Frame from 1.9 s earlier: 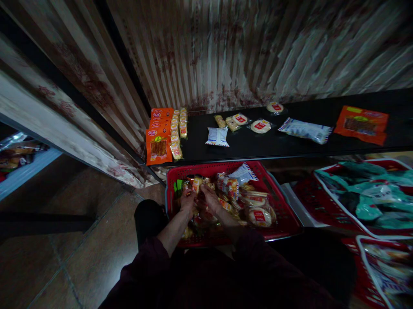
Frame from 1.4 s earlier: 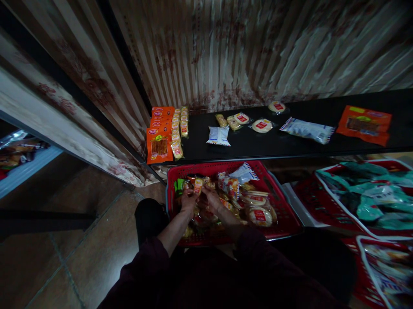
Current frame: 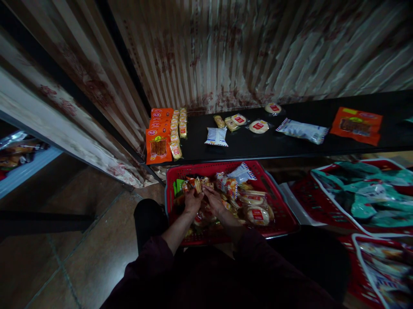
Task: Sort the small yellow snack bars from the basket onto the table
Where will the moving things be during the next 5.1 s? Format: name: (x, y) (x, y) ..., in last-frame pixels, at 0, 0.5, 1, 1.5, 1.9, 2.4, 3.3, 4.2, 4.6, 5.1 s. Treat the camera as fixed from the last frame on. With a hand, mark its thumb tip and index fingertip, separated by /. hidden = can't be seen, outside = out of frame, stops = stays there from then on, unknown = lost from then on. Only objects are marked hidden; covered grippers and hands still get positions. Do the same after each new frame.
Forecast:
small yellow snack bar with red label: (198, 185) (196, 187) (195, 189) (195, 190) (196, 189) (198, 187) (202, 185) (200, 175) (198, 170) (195, 160)
left hand: (203, 194)/(199, 189) (201, 194)/(199, 190) (199, 195)/(198, 192) (197, 196)/(197, 192) (198, 195)/(198, 192) (198, 195)/(196, 189) (201, 196)/(199, 186) (196, 187)/(198, 179) (195, 183)/(196, 174) (193, 172)/(194, 163)
right hand: (202, 189)/(202, 186) (202, 191)/(202, 188) (202, 193)/(201, 189) (201, 192)/(199, 187) (200, 192)/(199, 188) (204, 193)/(200, 189) (202, 190)/(201, 187) (200, 183)/(201, 176) (200, 177)/(199, 172) (198, 167)/(199, 161)

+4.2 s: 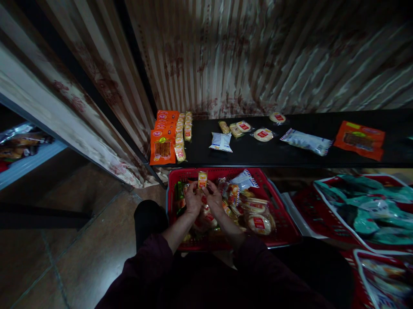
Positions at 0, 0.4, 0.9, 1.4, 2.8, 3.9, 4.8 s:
small yellow snack bar with red label: (203, 179) (202, 174) (199, 164) (199, 152) (191, 140) stops
left hand: (198, 190)/(200, 183) (197, 187)/(199, 178) (196, 176)/(198, 166) (196, 165)/(196, 155) (196, 147)/(194, 142) stops
right hand: (203, 187)/(204, 180) (203, 181)/(202, 176) (201, 170)/(202, 165) (200, 160)/(201, 154) (195, 148)/(191, 144) (191, 148)/(188, 142) (193, 144)/(189, 140)

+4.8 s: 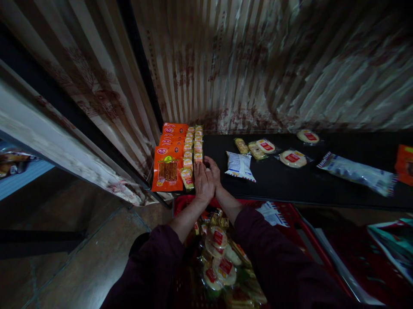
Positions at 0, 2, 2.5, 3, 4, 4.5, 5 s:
small yellow snack bar with red label: hidden hidden (203, 219) (207, 229) (211, 228) stops
left hand: (208, 169)/(204, 161) (191, 220)/(195, 224) (199, 223)/(198, 221) (207, 228)/(206, 223) (212, 231)/(207, 222) (213, 233)/(210, 227) unknown
right hand: (203, 166)/(198, 160) (197, 230)/(195, 221) (200, 227)/(199, 218) unknown

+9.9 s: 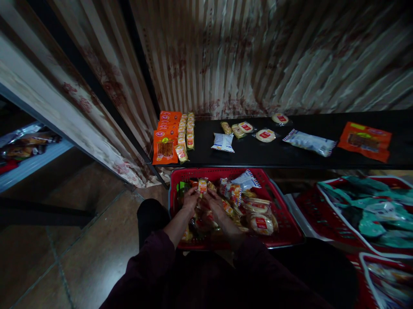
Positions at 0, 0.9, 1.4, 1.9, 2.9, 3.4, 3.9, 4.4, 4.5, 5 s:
small yellow snack bar with red label: (203, 187) (202, 187) (202, 188) (201, 190) (202, 187) (202, 180) (202, 171) (202, 164) (202, 163) (201, 158)
left hand: (202, 191)/(199, 187) (201, 196)/(199, 188) (201, 196)/(199, 188) (200, 188)/(197, 186) (203, 189)/(201, 186) (202, 183)/(201, 180) (200, 178)/(198, 172) (199, 173)/(199, 168) (199, 173)/(199, 167) (197, 168)/(198, 160)
right hand: (203, 192)/(205, 189) (203, 191)/(203, 187) (202, 191)/(204, 187) (202, 191)/(203, 187) (203, 191)/(204, 186) (204, 185)/(204, 181) (204, 176)/(205, 171) (203, 170)/(205, 165) (204, 169)/(205, 164) (202, 163)/(204, 159)

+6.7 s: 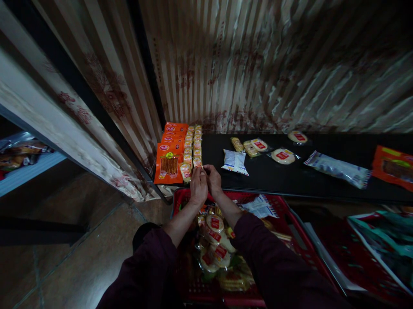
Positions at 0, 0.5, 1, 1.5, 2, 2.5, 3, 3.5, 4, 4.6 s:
small yellow snack bar with red label: (186, 172) (186, 172) (186, 172) (186, 172) (186, 172) (186, 169) (187, 165) stops
left hand: (202, 173)/(202, 166) (202, 173)/(202, 166) (203, 173)/(202, 167) (203, 173)/(202, 167) (201, 180)/(201, 171) (192, 185)/(191, 171) (192, 178)/(195, 167) (191, 178)/(197, 169) (190, 177)/(189, 165) (191, 176)/(188, 163)

